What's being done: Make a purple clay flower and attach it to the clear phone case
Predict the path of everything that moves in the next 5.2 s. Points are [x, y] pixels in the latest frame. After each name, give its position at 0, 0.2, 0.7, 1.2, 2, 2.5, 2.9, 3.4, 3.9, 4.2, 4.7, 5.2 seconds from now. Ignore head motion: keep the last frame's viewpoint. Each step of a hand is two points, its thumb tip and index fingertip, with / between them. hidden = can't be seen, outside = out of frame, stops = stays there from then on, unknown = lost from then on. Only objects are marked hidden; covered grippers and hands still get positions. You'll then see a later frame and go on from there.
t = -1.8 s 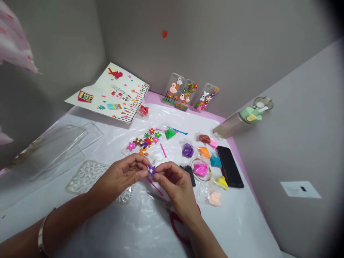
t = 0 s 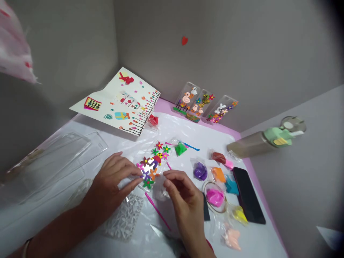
left hand: [142, 176]/[142, 178] [141, 172]/[142, 174] [142, 170]/[144, 171] [142, 169]/[145, 168] [142, 173]/[140, 176] [140, 174]/[137, 178] [138, 170]/[144, 169] [139, 172]/[141, 175] [137, 171]/[140, 174] [134, 172]/[140, 176] [134, 170]/[140, 173] [135, 172]/[143, 174]
right hand: [166, 179]/[164, 179] [170, 178]/[169, 180] [167, 179]/[166, 183] [166, 181]/[165, 185] [166, 180]/[165, 184] [165, 181]/[164, 185] [166, 181]/[165, 185] [165, 181]/[164, 186] [165, 181]/[164, 186] [165, 180]/[164, 185] [165, 181]/[164, 186] [157, 190]/[149, 175]

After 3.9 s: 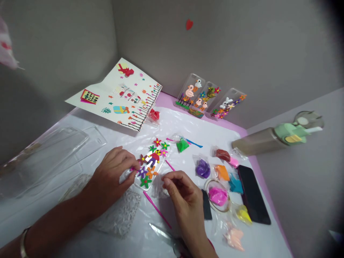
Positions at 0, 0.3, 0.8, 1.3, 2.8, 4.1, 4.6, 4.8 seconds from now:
pink clay sculpting tool: [170, 166] [170, 166] [170, 166] [170, 166] [170, 166] [170, 166] [173, 172] [174, 170]
right hand: [165, 178]/[164, 183] [165, 178]/[164, 183] [165, 179]/[164, 184] [156, 188]/[148, 172] [156, 182]/[150, 166] [165, 212]/[165, 213] [188, 175]/[182, 175] [187, 170]/[181, 172]

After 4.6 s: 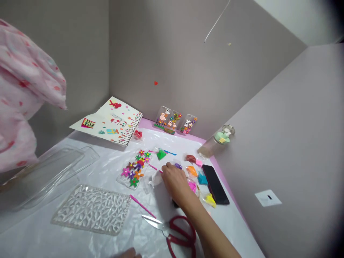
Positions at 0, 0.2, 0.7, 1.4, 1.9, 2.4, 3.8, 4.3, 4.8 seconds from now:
pink clay sculpting tool: [155, 168] [156, 169] [153, 150] [151, 175] [151, 175] [149, 173] [144, 177] [145, 177] [147, 171]
right hand: [166, 174]/[163, 176] [166, 171]/[162, 174] [149, 151]/[149, 156] [146, 173]/[142, 177] [145, 173]/[143, 175] [147, 174]/[140, 175] [143, 177]/[138, 184] [143, 177]/[138, 182] [148, 172]/[144, 175]

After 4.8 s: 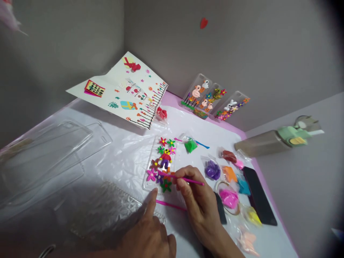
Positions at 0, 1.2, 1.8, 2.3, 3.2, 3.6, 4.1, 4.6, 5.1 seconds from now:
pink clay sculpting tool: [181, 178] [178, 177] [180, 178] [180, 179] [187, 173] [186, 175] [187, 175] [199, 189] [185, 195]
left hand: [167, 241]/[158, 245] [164, 241]/[157, 247] [163, 243]/[156, 248] [163, 244]/[157, 248] [164, 242]/[159, 248] [161, 245]/[157, 250] [163, 246]/[157, 249] stops
right hand: [181, 179]/[175, 183] [176, 177]/[172, 181] [176, 177]/[172, 181] [174, 178]/[170, 182] [184, 170]/[181, 178] [183, 173]/[179, 179] [185, 172]/[181, 179] [196, 187]/[191, 189] [185, 195]/[179, 198]

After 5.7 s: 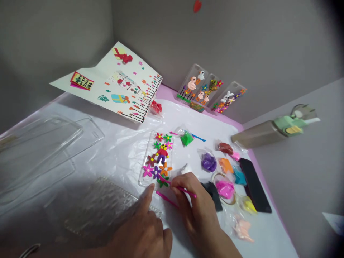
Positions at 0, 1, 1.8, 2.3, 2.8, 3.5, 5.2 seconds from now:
pink clay sculpting tool: [178, 188] [179, 190] [173, 192] [171, 194] [183, 194] [200, 172] hidden
right hand: [180, 189]/[172, 191] [177, 191]/[171, 193] [171, 193]/[163, 195] [167, 194]/[161, 197] [178, 195]/[171, 195] [196, 171]/[186, 162] [171, 177]/[171, 161]

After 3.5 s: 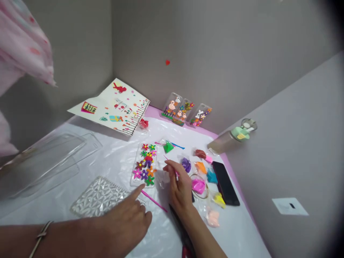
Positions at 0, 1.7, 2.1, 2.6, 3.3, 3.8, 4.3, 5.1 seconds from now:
purple clay flower: [144, 174] hidden [137, 167] [141, 169] [141, 171] stops
clear phone case with clay flowers and figure: [145, 164] hidden [139, 154] [144, 156] stops
right hand: [170, 168]/[164, 163] [154, 175]/[153, 163] [160, 172]/[153, 168] [158, 176]/[155, 165] [156, 177]/[154, 168] stops

